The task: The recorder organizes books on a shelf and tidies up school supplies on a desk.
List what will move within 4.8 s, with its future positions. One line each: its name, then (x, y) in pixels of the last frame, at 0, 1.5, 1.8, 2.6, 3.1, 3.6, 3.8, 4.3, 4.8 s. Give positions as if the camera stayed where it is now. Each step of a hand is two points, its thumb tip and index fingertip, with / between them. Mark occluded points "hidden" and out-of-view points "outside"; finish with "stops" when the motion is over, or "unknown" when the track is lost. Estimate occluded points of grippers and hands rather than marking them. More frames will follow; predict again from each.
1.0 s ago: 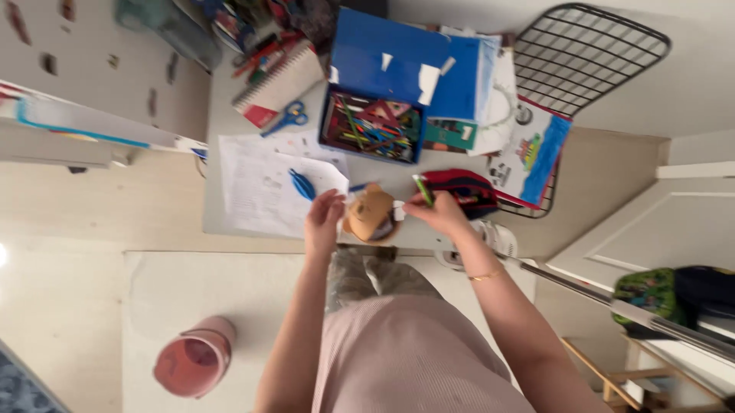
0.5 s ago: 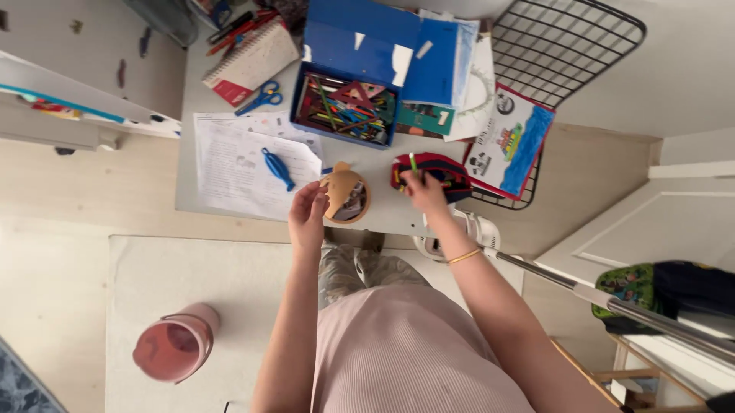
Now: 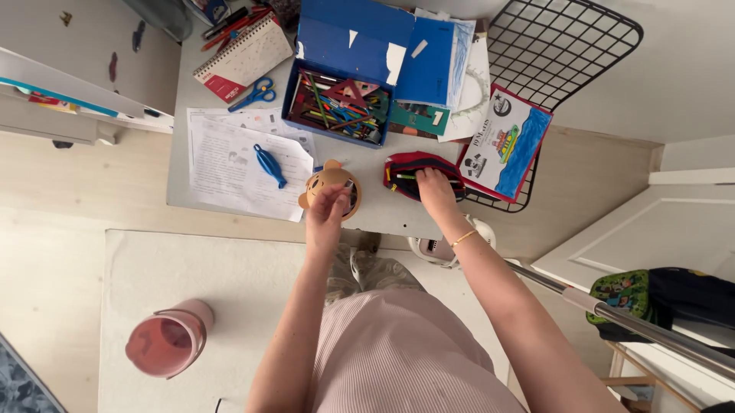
tan bear-face container lid: (328, 186) (346, 200) stops
blue fish-shaped plastic toy: (269, 165) (266, 158) (261, 148) (218, 100) stops
blue marker: (317, 169) (317, 169) (328, 167) (295, 76) (268, 8) (230, 99) (234, 112) (258, 83) (226, 89)
spiral-bound desk calendar: (243, 60) (243, 60) (243, 60) (243, 60) (231, 44) (191, 137) (192, 140) (173, 145) (173, 145)
left hand: (341, 196)/(341, 186) (286, 167)/(263, 158) (272, 163)/(265, 155) (257, 137)/(237, 124) (198, 80)/(212, 87) (143, 172)/(155, 167) (151, 170)/(163, 167) (129, 135)/(118, 118) (167, 110)/(169, 99)
right hand: (422, 183)/(421, 177) (297, 134)/(300, 131) (340, 170)/(338, 162) (291, 80)/(296, 81) (249, 3)/(266, 12) (212, 107)/(224, 102) (221, 118)/(234, 117) (253, 85)/(257, 79) (233, 88)/(233, 81)

